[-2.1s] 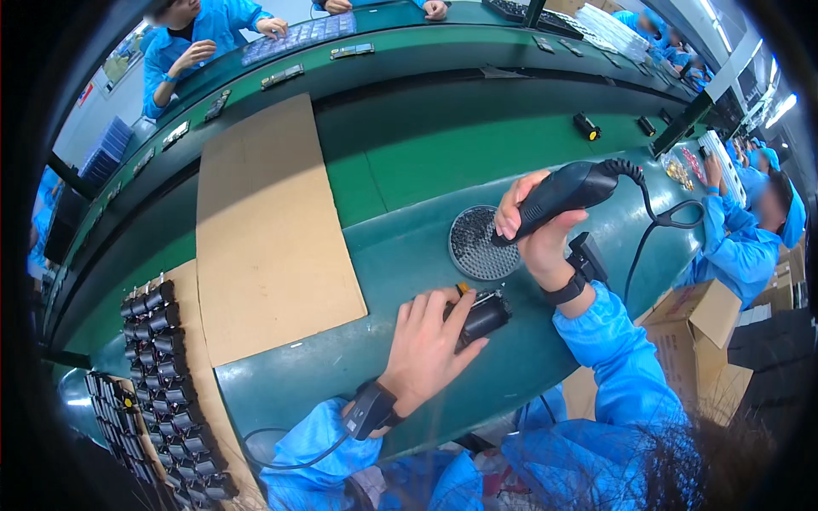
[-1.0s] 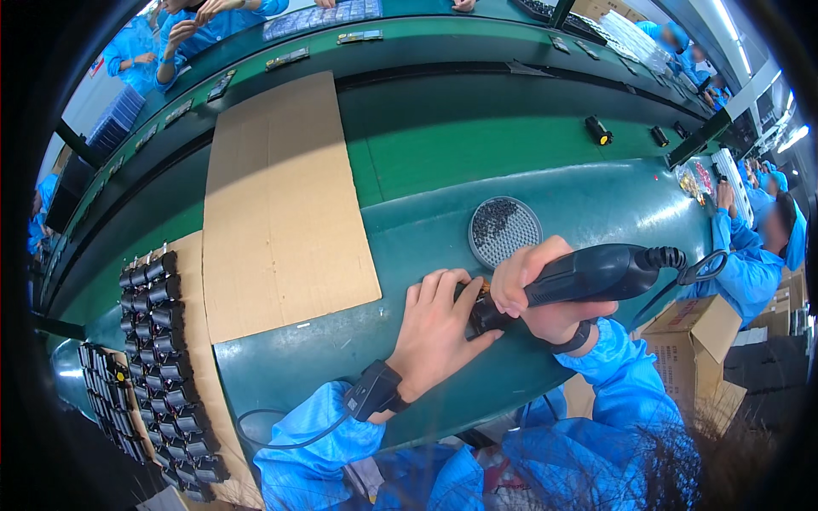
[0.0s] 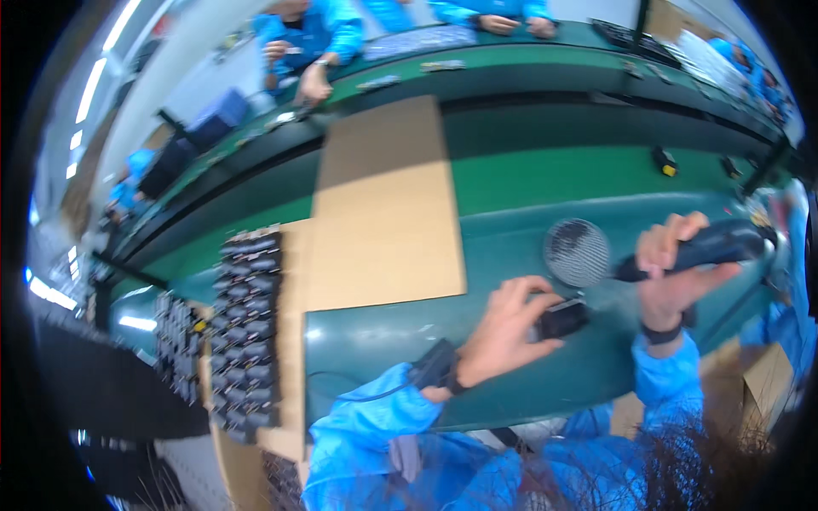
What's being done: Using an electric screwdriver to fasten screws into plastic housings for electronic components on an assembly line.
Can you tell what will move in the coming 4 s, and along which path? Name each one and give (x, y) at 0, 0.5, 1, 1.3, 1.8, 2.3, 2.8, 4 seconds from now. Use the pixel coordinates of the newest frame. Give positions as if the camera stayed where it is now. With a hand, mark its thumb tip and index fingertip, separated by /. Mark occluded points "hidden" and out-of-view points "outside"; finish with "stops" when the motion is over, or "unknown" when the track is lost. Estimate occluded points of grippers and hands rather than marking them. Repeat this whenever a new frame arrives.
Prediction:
black electric screwdriver: (697, 249) (684, 249) (678, 265) (672, 260) (677, 261) (679, 264) (680, 267) (655, 226)
black plastic housing: (559, 318) (502, 319) (350, 400) (277, 455) (266, 427) (261, 411) hidden hidden
left hand: (552, 343)/(557, 299) (507, 346)/(514, 308) (371, 418)/(314, 372) (294, 463)/(248, 442) (285, 435)/(248, 411) (276, 408)/(248, 392) (291, 390)/(273, 362) (609, 165)/(626, 154)
right hand: (742, 276)/(682, 235) (713, 257)/(664, 241) (702, 278)/(656, 252) (700, 268)/(652, 250) (704, 273)/(654, 253) unknown

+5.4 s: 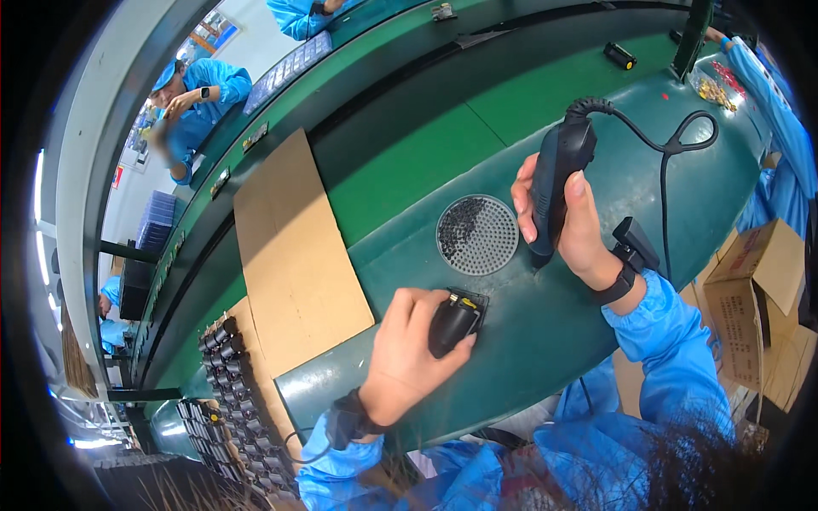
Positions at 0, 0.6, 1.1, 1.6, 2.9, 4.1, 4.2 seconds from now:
black electric screwdriver: (557, 181) (558, 185) (569, 171) (532, 151) (503, 261) (570, 149) (566, 146)
black plastic housing: (452, 324) (462, 310) (454, 315) stops
left hand: (464, 339)/(445, 293) (461, 332)/(458, 280) (464, 340)/(450, 296) stops
right hand: (582, 167)/(521, 178) (587, 173)/(521, 180) (625, 178)/(521, 175) (590, 150)/(503, 152) (604, 303)/(461, 268) (657, 154)/(538, 140) (649, 146)/(536, 139)

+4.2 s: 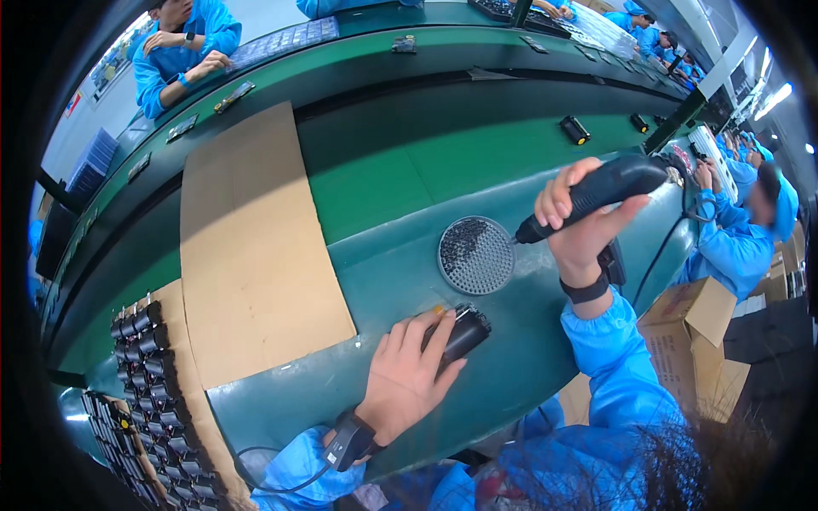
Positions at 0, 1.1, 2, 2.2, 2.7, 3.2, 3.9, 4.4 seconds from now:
black electric screwdriver: (597, 193) (571, 198) (550, 302) (545, 301) (534, 305) (576, 256) (601, 231) (589, 235)
black plastic housing: (458, 335) (456, 336) (437, 344) (437, 343) (438, 344) (452, 347) (461, 349) (382, 416)
left hand: (458, 363)/(451, 314) (457, 365)/(451, 316) (459, 365)/(440, 312) (460, 363)/(441, 311) (460, 362)/(443, 319) (457, 362)/(440, 313) (425, 375)/(405, 330) (383, 411)/(384, 373)
right hand: (658, 206)/(573, 181) (627, 210)/(544, 189) (625, 336)/(495, 308) (620, 337)/(490, 309) (601, 348)/(471, 325) (652, 272)/(539, 255) (654, 236)/(577, 224) (638, 229)/(569, 225)

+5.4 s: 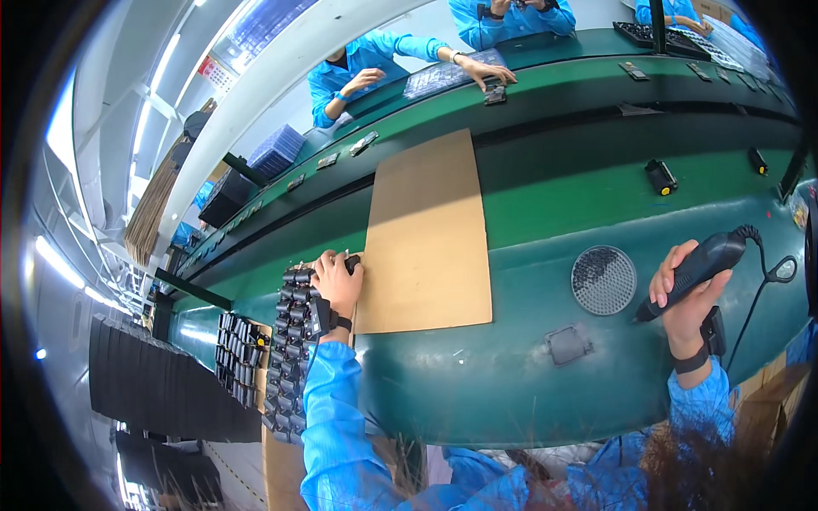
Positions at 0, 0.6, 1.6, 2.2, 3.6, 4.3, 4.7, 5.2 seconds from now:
black electric screwdriver: (693, 272) (694, 272) (677, 267) (669, 260) (676, 268) (679, 221) (678, 219) (684, 225)
black plastic housing: (661, 178) (661, 178) (661, 178) (630, 193) (587, 333) (583, 334) stops
left hand: (356, 266)/(345, 255) (355, 269)/(349, 253) (561, 226)/(564, 192) (603, 207)/(615, 184) (563, 367)/(568, 319) (568, 371)/(581, 326) stops
right hand: (734, 272)/(678, 263) (733, 273)/(675, 262) (701, 286)/(641, 273) (682, 275)/(636, 267) (693, 283)/(651, 245) (720, 235)/(657, 212) (718, 230)/(658, 209) (725, 239)/(666, 211)

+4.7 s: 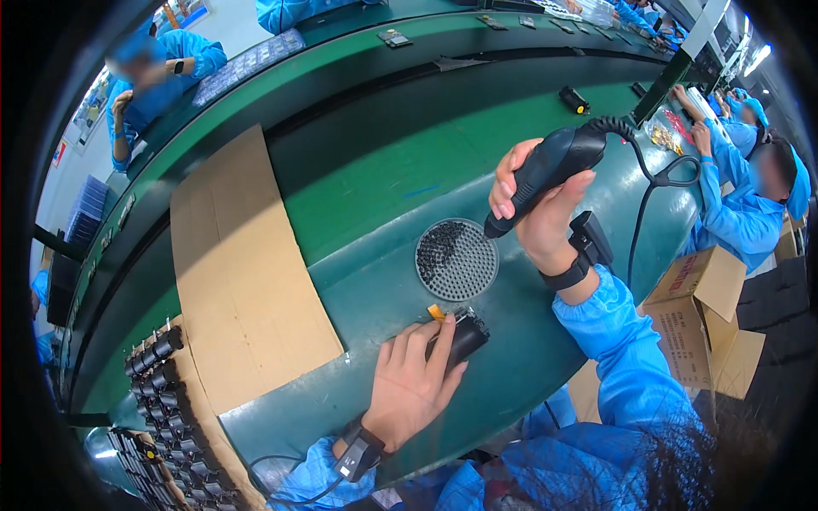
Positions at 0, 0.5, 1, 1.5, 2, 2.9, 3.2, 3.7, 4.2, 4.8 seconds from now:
black electric screwdriver: (547, 172) (557, 179) (576, 268) (554, 274) (543, 291) (512, 231) (509, 229) (537, 227) (540, 316) (525, 333)
black plastic housing: (460, 339) (457, 347) (446, 347) (443, 349) (445, 352) (443, 351) (440, 352) (436, 354) hidden hidden
right hand: (607, 178)/(513, 164) (619, 187)/(526, 165) (667, 280)/(538, 272) (640, 294)/(511, 277) (625, 325)/(490, 300) (597, 243)/(476, 225) (592, 241)/(472, 226) (629, 239)/(500, 211) (638, 341)/(488, 323) (609, 374)/(468, 341)

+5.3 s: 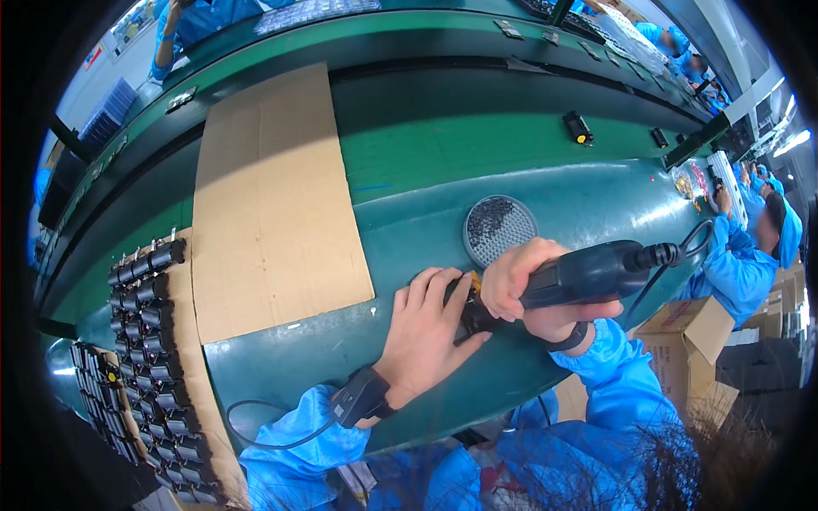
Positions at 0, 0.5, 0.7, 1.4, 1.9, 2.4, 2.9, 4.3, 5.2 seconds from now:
black electric screwdriver: (575, 276) (630, 235) (625, 237) (618, 242) (620, 241) (622, 242) (633, 241) (610, 226) (625, 220)
black plastic housing: (477, 308) (479, 308) (487, 321) (275, 302) (173, 282) (175, 281) (173, 271) hidden hidden
black plastic housing: (578, 128) (578, 128) (578, 128) (578, 128) (578, 128) (578, 128) (578, 128) (537, 136) (505, 304)
left hand: (481, 337)/(468, 278) (468, 338)/(466, 287) (480, 350)/(478, 301) (304, 332)/(291, 285) (189, 292)/(163, 265) (193, 289)/(158, 267) (184, 277)/(153, 249) (494, 131)/(525, 125) (481, 333)/(478, 288)
right hand: (636, 322)/(518, 290) (690, 250)/(608, 225) (683, 243)/(615, 225) (669, 248)/(601, 233) (669, 247)/(601, 231) (670, 246)/(601, 232) (673, 249)/(606, 239) (620, 247)/(581, 232) (645, 233)/(590, 218)

